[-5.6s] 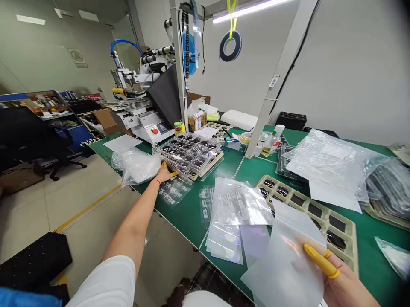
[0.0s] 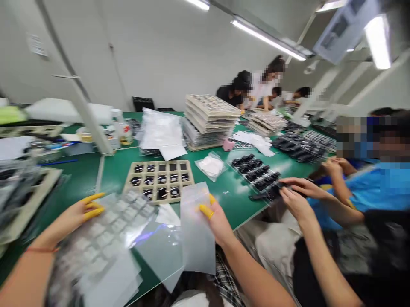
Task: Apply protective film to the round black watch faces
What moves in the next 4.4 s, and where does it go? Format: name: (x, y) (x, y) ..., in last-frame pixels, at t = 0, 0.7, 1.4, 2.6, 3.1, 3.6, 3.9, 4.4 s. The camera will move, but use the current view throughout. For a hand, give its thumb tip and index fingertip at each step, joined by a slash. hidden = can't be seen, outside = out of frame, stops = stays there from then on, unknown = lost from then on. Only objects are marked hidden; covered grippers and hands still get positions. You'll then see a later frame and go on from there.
frosted white film sheet: (197, 227) (129, 243) (117, 257) (113, 220) (139, 206) (168, 205) (167, 213) (168, 215)
clear patterned film backing sheets: hidden (96, 256) (84, 264) (95, 231) (133, 223) (165, 223) (154, 227) (158, 233)
right hand: (200, 207)/(199, 195) (128, 219)/(135, 205) (116, 219)/(127, 203) (114, 194)/(125, 182) (138, 205)/(138, 201) (167, 205)/(169, 200) (165, 213)/(162, 203) (165, 208)/(162, 208)

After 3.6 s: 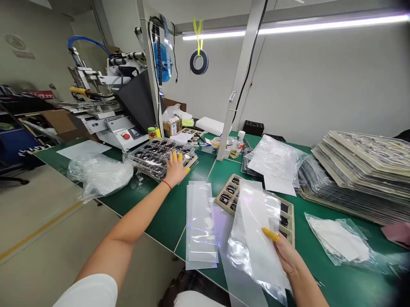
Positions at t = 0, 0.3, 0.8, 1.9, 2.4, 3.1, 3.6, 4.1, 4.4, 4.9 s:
frosted white film sheet: (258, 230) (254, 237) (251, 239) (244, 241) (168, 150) (173, 154) stops
clear patterned film backing sheets: (243, 243) (232, 236) (232, 244) (220, 248) (153, 153) (160, 153) stops
left hand: (189, 170)/(182, 156) (179, 163)/(180, 161) (263, 229)/(262, 222) (234, 224)/(234, 208) (166, 137)/(161, 143) (209, 205)/(210, 197) (257, 220)/(260, 219) (261, 223)/(264, 226) (262, 226)/(263, 226) (261, 223)/(263, 225)
right hand: (260, 230)/(260, 226) (255, 235)/(251, 223) (254, 231)/(247, 227) (248, 236)/(238, 229) (297, 234)/(291, 228) (248, 238)/(244, 238) (291, 224)/(288, 221) stops

